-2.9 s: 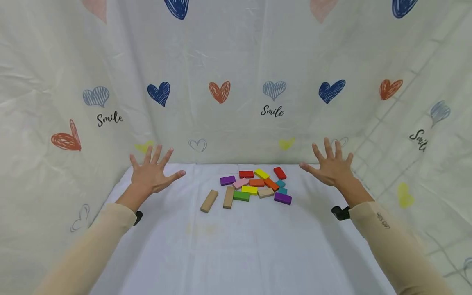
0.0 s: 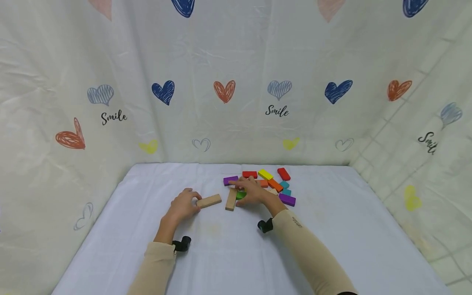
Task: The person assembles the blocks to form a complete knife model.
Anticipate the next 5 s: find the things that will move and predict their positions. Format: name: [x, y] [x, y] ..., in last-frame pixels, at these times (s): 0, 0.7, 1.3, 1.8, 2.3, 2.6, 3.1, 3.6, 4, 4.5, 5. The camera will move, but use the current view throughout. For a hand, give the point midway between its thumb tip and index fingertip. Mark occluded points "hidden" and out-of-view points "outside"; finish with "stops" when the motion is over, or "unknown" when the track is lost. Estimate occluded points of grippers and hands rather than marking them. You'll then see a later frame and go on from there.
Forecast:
long wooden block: [209, 201] [207, 202] [212, 205] stops
long wooden block: [232, 199] [230, 199] [245, 210] [246, 207] [245, 205] [245, 204] [243, 206] stops
left hand: [205, 206] [204, 205] [208, 207] [210, 209] [213, 207] [214, 206] [214, 206] [215, 206] [213, 206] stops
right hand: [237, 194] [239, 197] [256, 210] [257, 208] [257, 206] stops

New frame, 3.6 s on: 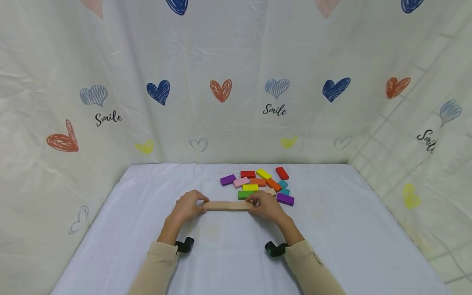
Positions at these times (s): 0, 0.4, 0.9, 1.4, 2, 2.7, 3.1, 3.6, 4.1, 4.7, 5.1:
right hand: [253, 208] [256, 207] [256, 206] [254, 205] [254, 205] [254, 206] [272, 194] [296, 192] [296, 200] [293, 201] [287, 202]

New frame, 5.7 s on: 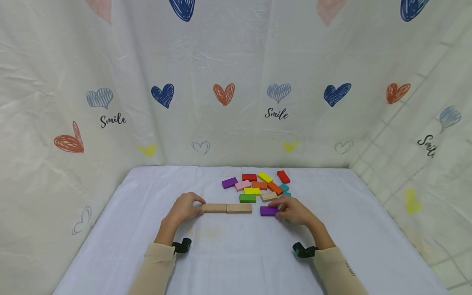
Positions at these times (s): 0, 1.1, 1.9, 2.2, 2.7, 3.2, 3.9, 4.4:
purple block: [269, 211] [260, 208] stops
short wooden block: [269, 197] [269, 197] [269, 197] [269, 197] [269, 197] [270, 196] [275, 198] [285, 207]
right hand: [279, 211] [268, 208] [269, 208] [274, 202] [279, 197] [277, 195] [282, 197] [291, 208]

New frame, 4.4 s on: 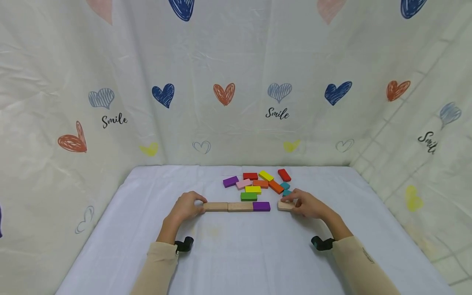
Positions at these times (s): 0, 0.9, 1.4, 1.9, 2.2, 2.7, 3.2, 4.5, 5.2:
right hand: [292, 207] [294, 207] [288, 207] [287, 207] [287, 207] [277, 194] [261, 195] [256, 197] [264, 194]

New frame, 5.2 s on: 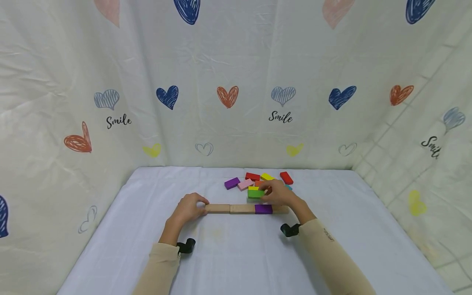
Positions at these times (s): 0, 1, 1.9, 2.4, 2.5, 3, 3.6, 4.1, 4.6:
green block: [256, 194] [290, 201] [300, 207] stops
right hand: [266, 196] [300, 202] [311, 209] [308, 209] [307, 209] [306, 210] [306, 209] [305, 204] [294, 185]

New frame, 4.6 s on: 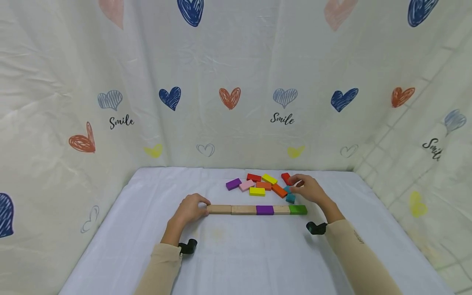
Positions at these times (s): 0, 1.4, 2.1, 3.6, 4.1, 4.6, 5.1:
red block: [287, 179] [288, 176] [281, 183] [253, 218] stops
right hand: [295, 186] [296, 176] [289, 184] [259, 219] stops

